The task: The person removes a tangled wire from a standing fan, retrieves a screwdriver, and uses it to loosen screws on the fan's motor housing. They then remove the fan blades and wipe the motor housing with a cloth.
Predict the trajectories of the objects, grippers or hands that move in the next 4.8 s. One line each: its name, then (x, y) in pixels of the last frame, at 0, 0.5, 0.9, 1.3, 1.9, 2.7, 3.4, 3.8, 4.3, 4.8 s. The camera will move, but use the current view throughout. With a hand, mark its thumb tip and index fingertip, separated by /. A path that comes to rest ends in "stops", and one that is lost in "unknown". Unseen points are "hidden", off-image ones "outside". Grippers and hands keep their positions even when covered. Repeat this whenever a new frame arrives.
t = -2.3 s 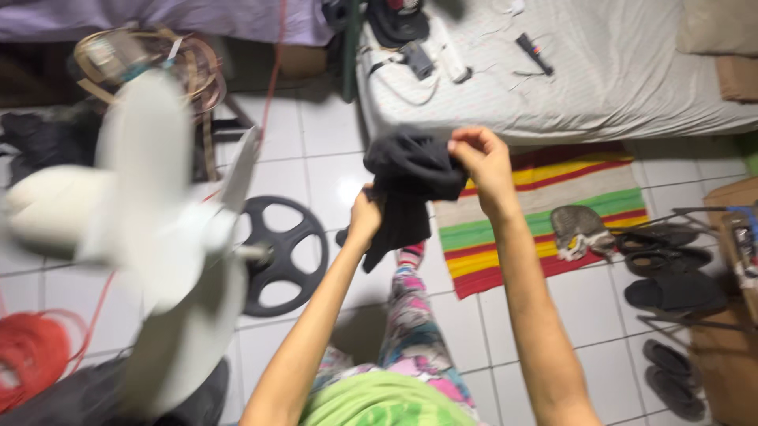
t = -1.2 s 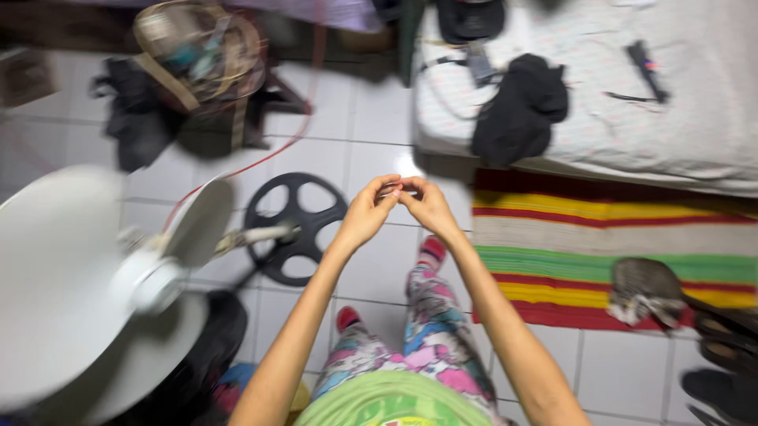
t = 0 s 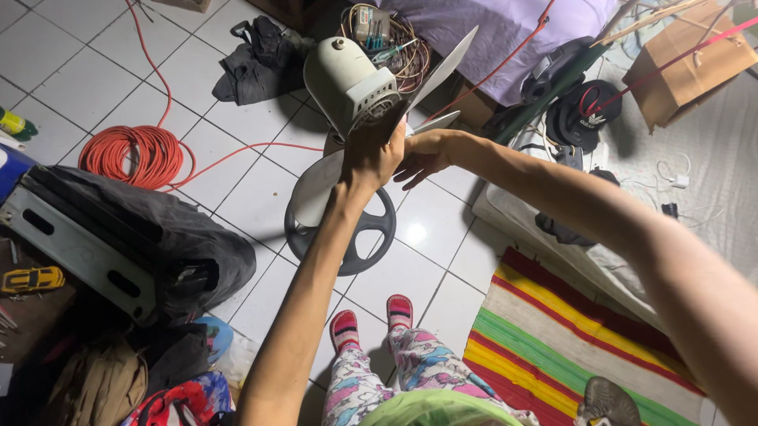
white three-blade fan propeller: (391, 128) (389, 136) (397, 129) (396, 129) (408, 134) (384, 129) (314, 100) (288, 90) (301, 84) (307, 90)
white ribbed fan blade cap: hidden hidden hidden hidden hidden (403, 137) (355, 116) (341, 103) (356, 98) (355, 104)
left hand: (401, 118)/(406, 111) (398, 116)/(401, 108) (408, 117)/(411, 103) (405, 113)/(410, 95) (419, 128)/(418, 133) (386, 118)/(387, 113) (300, 86)/(297, 86) (278, 78)/(265, 82) (302, 66)/(295, 79) (311, 72)/(304, 86)
right hand: (381, 153)/(380, 168) (382, 152)/(389, 168) (393, 155)/(401, 164) (388, 157)/(396, 161) (403, 157)/(414, 167) (398, 165)/(396, 158) (363, 124)/(350, 135) (347, 108)/(338, 122) (359, 128)/(365, 100) (354, 148)/(365, 108)

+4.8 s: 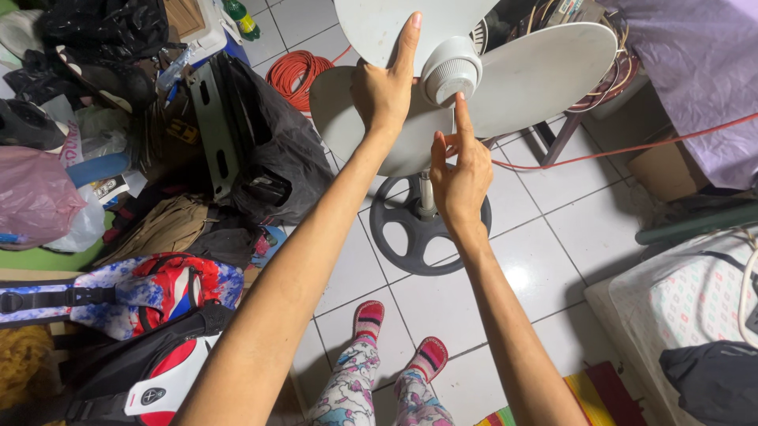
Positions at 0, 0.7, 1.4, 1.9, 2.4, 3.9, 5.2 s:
white three-blade fan propeller: (443, 62) (438, 66) (440, 61) (437, 87) (438, 93) (404, 85) (400, 72)
white ribbed fan blade cap: (454, 83) (455, 83) (457, 86) (473, 116) (526, 145) stops
left hand: (417, 24)/(415, 44) (422, 25)/(417, 50) (422, 26)/(420, 52) (483, 61)/(459, 70) (531, 113)/(513, 134) (498, 132)/(484, 143) (510, 125)/(496, 138)
right hand: (437, 137)/(467, 93) (434, 141)/(469, 87) (483, 123)/(524, 99) (477, 107)/(485, 131) (504, 140)/(531, 151) (535, 135)/(528, 158) (529, 127)/(523, 154)

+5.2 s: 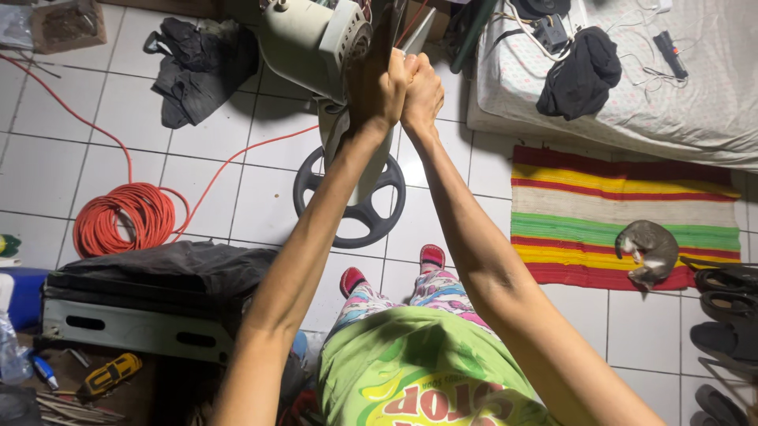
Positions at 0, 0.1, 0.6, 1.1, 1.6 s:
white three-blade fan propeller: (391, 62) (389, 63) (377, 93) (311, 35) hidden
white ribbed fan blade cap: (404, 58) (403, 57) (411, 91) hidden hidden
left hand: (407, 51)/(400, 69) (399, 51)/(398, 68) (409, 106)/(377, 18) (163, 182)/(191, 175) (80, 200)/(92, 191)
right hand: (402, 46)/(408, 67) (407, 41)/(408, 62) (488, 21)/(469, 51) (142, 161)/(167, 186) outside/(3, 112)

